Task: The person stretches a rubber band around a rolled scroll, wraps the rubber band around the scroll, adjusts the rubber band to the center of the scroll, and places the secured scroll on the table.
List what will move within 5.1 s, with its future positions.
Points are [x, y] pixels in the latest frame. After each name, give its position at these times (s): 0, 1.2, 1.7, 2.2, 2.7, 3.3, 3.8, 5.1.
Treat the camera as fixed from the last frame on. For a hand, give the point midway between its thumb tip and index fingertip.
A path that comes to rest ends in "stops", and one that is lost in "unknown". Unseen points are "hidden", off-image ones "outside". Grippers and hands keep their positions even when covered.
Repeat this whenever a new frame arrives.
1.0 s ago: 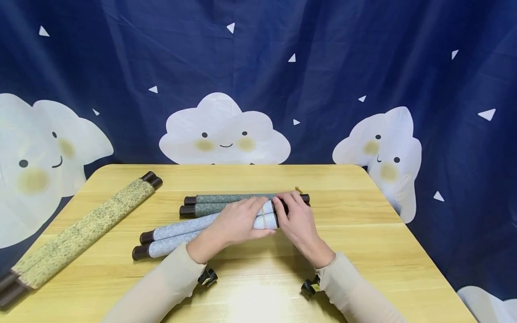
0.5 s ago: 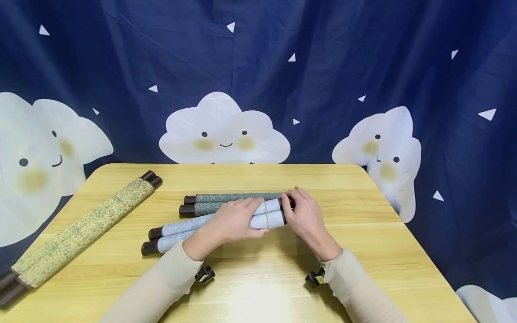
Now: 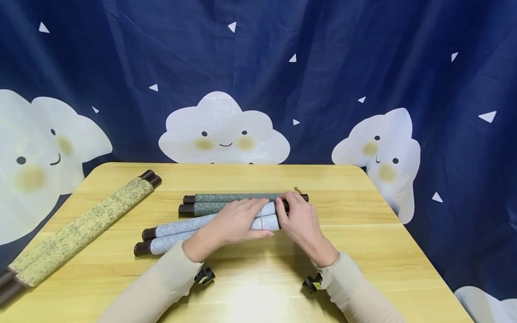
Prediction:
light blue rolled scroll: [217, 230] [216, 229] [222, 226] [223, 225] [229, 221] stops
right hand: [277, 201] [278, 202] [283, 198] [284, 198] [288, 195] stops

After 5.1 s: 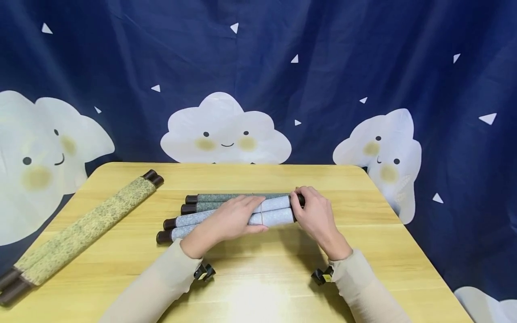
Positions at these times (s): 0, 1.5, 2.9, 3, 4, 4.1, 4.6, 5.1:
tan rubber band: [262, 214] [258, 214] [257, 214] [257, 213] [252, 213] stops
left hand: [264, 213] [262, 211] [260, 212] [260, 212] [252, 216] [253, 216] [261, 213] [260, 214]

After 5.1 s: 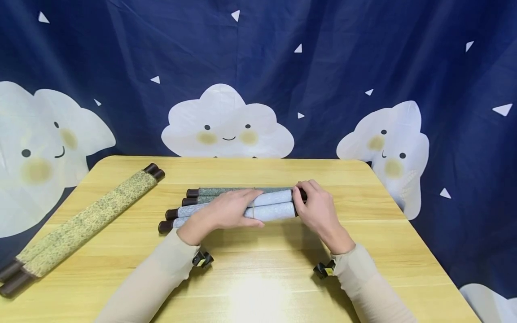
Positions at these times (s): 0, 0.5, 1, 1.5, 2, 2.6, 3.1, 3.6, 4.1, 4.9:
light blue rolled scroll: [235, 211] [239, 209] [240, 209] [244, 209] [244, 209] [246, 208] [246, 208] [245, 209] [249, 210] [249, 208]
left hand: [261, 208] [256, 207] [257, 207] [254, 207] [257, 208] [248, 210] [253, 208] [246, 210] [239, 213] [239, 210]
right hand: [294, 189] [297, 187] [297, 187] [302, 185] [301, 186] [303, 185] [304, 186] [303, 186] [302, 190] [298, 206]

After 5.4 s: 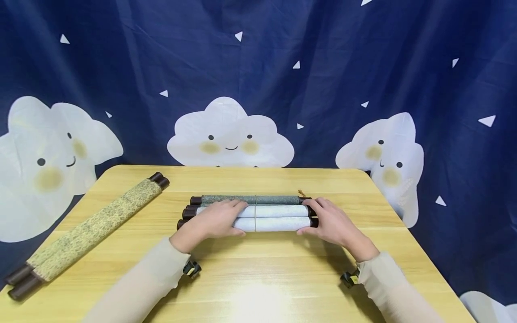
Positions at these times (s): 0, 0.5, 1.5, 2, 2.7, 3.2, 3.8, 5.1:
tan rubber band: [301, 193] [301, 193] [301, 193] [301, 193] [301, 193] [301, 192] [299, 193] [288, 194]
left hand: [245, 220] [245, 223] [244, 228] [243, 228] [243, 229] [246, 227] [246, 227] [254, 209]
right hand: [299, 218] [296, 222] [297, 226] [298, 226] [300, 199] [300, 191] [300, 195] [288, 196]

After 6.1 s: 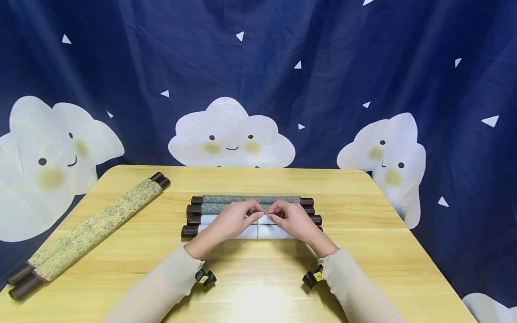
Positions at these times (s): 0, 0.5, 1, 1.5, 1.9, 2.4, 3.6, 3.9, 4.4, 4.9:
right hand: [267, 217] [263, 220] [263, 221] [267, 215] [266, 216] [266, 215] [273, 211] stops

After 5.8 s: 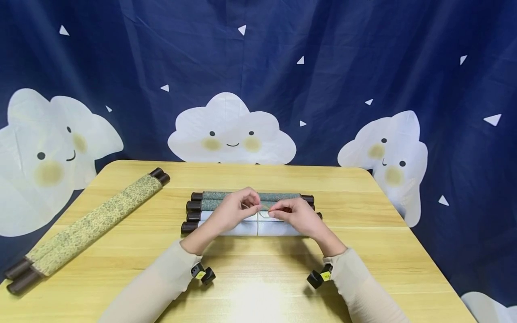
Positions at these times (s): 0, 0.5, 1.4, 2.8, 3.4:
tan rubber band: [265, 214] [270, 201] [267, 217] [278, 202] [278, 205]
right hand: [268, 215] [280, 198] [267, 210] [296, 191] [297, 191]

